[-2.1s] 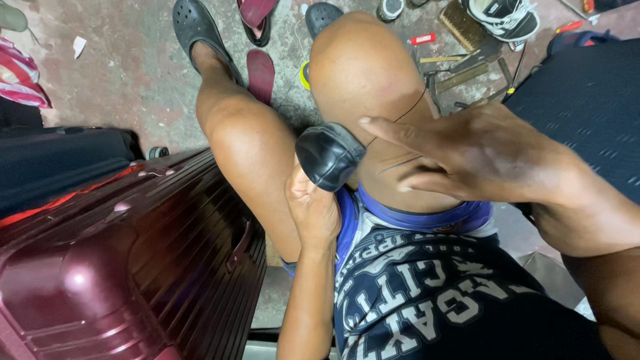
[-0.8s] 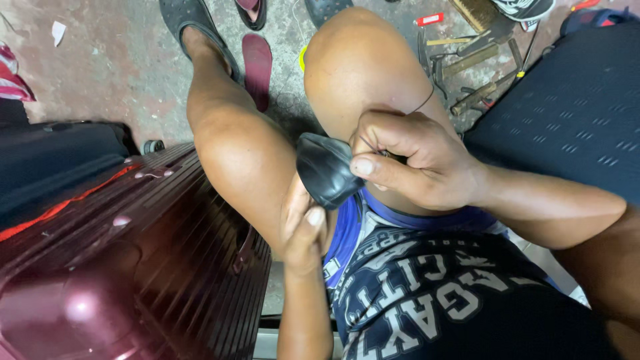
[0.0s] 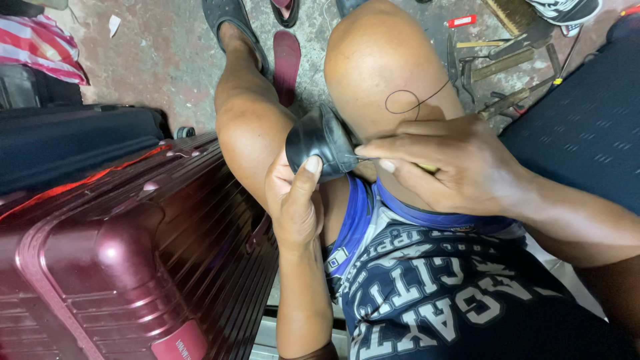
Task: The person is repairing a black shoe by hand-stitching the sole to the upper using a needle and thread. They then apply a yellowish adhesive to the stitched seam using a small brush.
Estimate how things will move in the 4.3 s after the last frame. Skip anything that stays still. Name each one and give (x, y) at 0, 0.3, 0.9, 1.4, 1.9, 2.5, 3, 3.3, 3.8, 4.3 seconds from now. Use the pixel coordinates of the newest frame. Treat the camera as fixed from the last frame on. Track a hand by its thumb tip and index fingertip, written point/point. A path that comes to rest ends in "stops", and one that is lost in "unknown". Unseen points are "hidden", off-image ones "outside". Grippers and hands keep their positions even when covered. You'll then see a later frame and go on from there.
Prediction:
black flat shoe: (320, 143) (319, 138) (322, 135) (319, 140) (315, 139) (342, 132) (352, 129) (347, 129) (340, 135) (347, 137)
stitching awl with yellowish handle: (405, 162) (399, 163) (365, 152) hidden hidden (449, 124) (472, 121) (466, 119) (453, 123) (405, 139)
black thread: (408, 102) (408, 102) (408, 102) (408, 102) (408, 102) (431, 94) (455, 84) (454, 77) (439, 82) (429, 84)
left hand: (316, 158)/(322, 131) (319, 170)/(308, 118) (338, 166)/(340, 153) (348, 168)/(337, 154) (341, 167)/(336, 163) (270, 193)/(268, 179) (330, 163)/(335, 159) (372, 159)/(366, 148) (325, 164)/(338, 171) (350, 153)/(364, 151)
right hand: (389, 165)/(367, 151) (381, 163)/(360, 149) (406, 168)/(378, 146) (402, 176)/(392, 159) (363, 180)/(340, 161) (438, 136)/(432, 125) (453, 133)/(444, 122) (449, 132)/(438, 121) (437, 133)/(428, 127) (418, 149)/(426, 139)

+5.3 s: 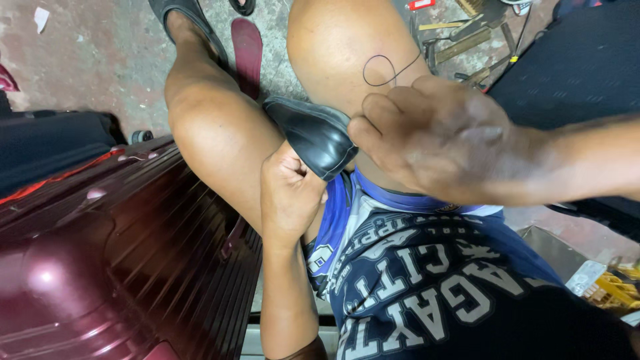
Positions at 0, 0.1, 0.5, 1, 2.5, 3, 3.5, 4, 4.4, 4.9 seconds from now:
black flat shoe: (313, 136) (314, 135) (320, 132) (302, 136) (302, 136) (302, 136) (302, 136) (324, 131) (344, 118) (342, 118)
stitching awl with yellowish handle: (391, 114) (392, 114) (397, 113) hidden hidden (350, 177) (371, 156) (389, 137) (440, 113) (445, 101)
black thread: (385, 72) (384, 70) (388, 69) (374, 103) (366, 103) (376, 98) (372, 102) (401, 84) (294, 167) (457, 50)
left hand: (334, 153)/(334, 154) (333, 154)/(335, 150) (329, 149)/(331, 145) (284, 197)/(270, 176) (377, 189)/(273, 136) (367, 189)/(272, 133) (302, 183)/(269, 157) (347, 158)/(344, 159) (256, 173)/(252, 210) (326, 145)/(320, 131)
right hand: (399, 135)/(392, 118) (397, 126)/(385, 106) (401, 138)/(459, 97) (399, 169)/(436, 125) (352, 171)/(335, 143) (359, 176)/(318, 143) (372, 177)/(330, 153) (374, 164)/(348, 117) (405, 133)/(383, 92) (404, 132)/(387, 78)

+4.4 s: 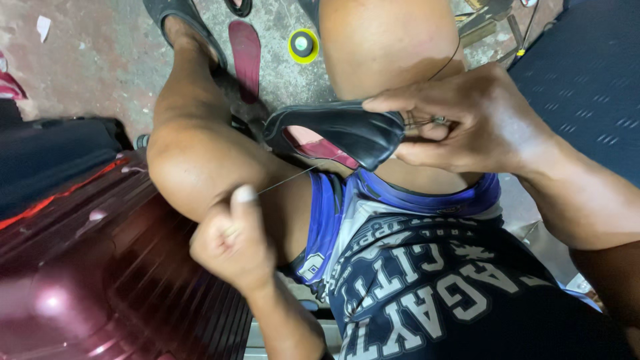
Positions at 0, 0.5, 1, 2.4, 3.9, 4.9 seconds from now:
black flat shoe: (335, 132) (333, 132) (334, 131) (297, 151) (309, 143) (308, 143)
stitching awl with yellowish handle: (435, 121) (440, 110) (422, 125) (368, 166) (353, 164) hidden
black thread: (290, 178) (450, 58) (431, 69) (390, 94) (416, 92) (416, 92)
left hand: (253, 184)/(251, 221) (319, 158)/(312, 145) (343, 144)/(337, 162) (307, 162)/(233, 96) (304, 161)/(308, 116) (340, 169)/(329, 155)
right hand: (401, 141)/(377, 101) (400, 140)/(379, 89) (386, 152)/(365, 104) (333, 188)/(348, 180) (387, 171)/(354, 154) (407, 188)/(370, 151)

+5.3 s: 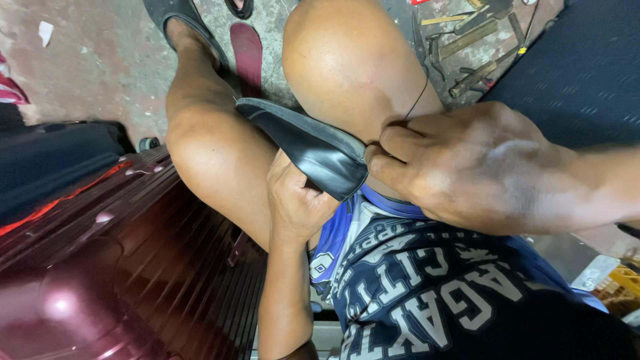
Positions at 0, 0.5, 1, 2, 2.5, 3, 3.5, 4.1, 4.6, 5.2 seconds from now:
black flat shoe: (310, 147) (301, 147) (308, 153) (310, 154) (307, 149) (315, 152) (308, 155) (290, 166) stops
stitching awl with yellowish handle: hidden hidden hidden (373, 168) (372, 170) (371, 171) hidden hidden (423, 204) (412, 190)
black thread: (418, 98) (418, 98) (418, 98) (421, 99) (412, 99) (413, 108) (377, 163) (373, 193) (367, 233) (349, 231)
left hand: (353, 168)/(341, 153) (350, 169)/(336, 150) (311, 181)/(305, 180) (307, 178)/(317, 168) (333, 178)/(335, 171) (341, 186)/(339, 186) (294, 190)/(301, 175) (329, 209)/(326, 207) (340, 220)/(310, 185) (373, 220)/(277, 187)
right hand: (397, 178)/(386, 159) (395, 172)/(401, 169) (400, 157)/(392, 154) (397, 173)/(387, 165) (408, 167)/(385, 164) (397, 175)/(408, 168) (432, 165)/(489, 161) (375, 224)/(379, 185) (395, 237)/(394, 230) (420, 138)/(417, 121)

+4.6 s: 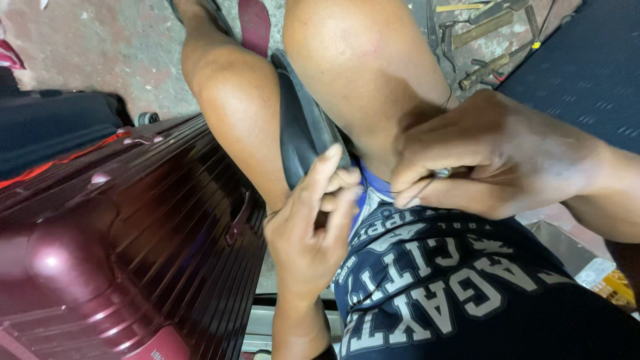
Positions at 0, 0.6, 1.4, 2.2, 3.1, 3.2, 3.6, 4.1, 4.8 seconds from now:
black flat shoe: (305, 122) (305, 122) (317, 123) (332, 111) (337, 117) (337, 116) (331, 119) (326, 121) (314, 109)
stitching awl with yellowish handle: (440, 173) (428, 161) (415, 147) (421, 128) (416, 139) (419, 142) (391, 149) (441, 132) hidden
black thread: (385, 194) (360, 202) (405, 77) (293, 171) (435, 71) (435, 67) (438, 56) (430, 60) (414, 65)
left hand: (351, 190)/(324, 150) (383, 194)/(292, 148) (305, 170)/(296, 146) (246, 190)/(244, 214) (362, 151)/(362, 139) (353, 133)/(338, 99) (325, 138)/(309, 83) (355, 163)/(356, 148) (351, 157)/(350, 140)
right hand: (409, 206)/(408, 199) (436, 116)/(433, 100) (388, 177)/(354, 130) (384, 151)/(364, 112) (384, 170)/(362, 108) (401, 182)/(371, 99) (389, 176)/(379, 112) (405, 149)/(415, 159) (382, 134)/(394, 148)

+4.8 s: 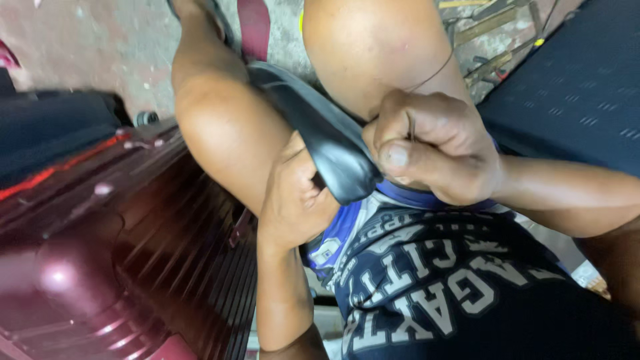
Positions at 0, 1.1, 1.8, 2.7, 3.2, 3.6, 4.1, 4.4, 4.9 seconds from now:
black flat shoe: (318, 132) (302, 122) (303, 116) (294, 110) (292, 113) (294, 116) (304, 124) stops
stitching awl with yellowish handle: hidden (368, 153) (375, 148) (385, 144) (391, 142) (394, 138) (388, 153) (384, 153) (402, 148)
black thread: (418, 90) (401, 80) (401, 80) (401, 80) (262, 203) (432, 69) (425, 76) (421, 76) (417, 95)
left hand: (354, 175)/(352, 158) (340, 151)/(330, 146) (343, 144)/(337, 138) (343, 144)/(337, 135) (246, 211)/(228, 194) (324, 168)/(327, 157) (339, 165)/(344, 161) (348, 166)/(347, 172) (341, 169)/(338, 179)
right hand: (386, 157)/(396, 170) (407, 159)/(376, 144) (430, 165)/(388, 142) (377, 150)/(391, 151) (406, 144)/(399, 136) (410, 139)/(404, 131) (403, 152)/(391, 138) (402, 159)/(406, 147) (403, 172)/(404, 159)

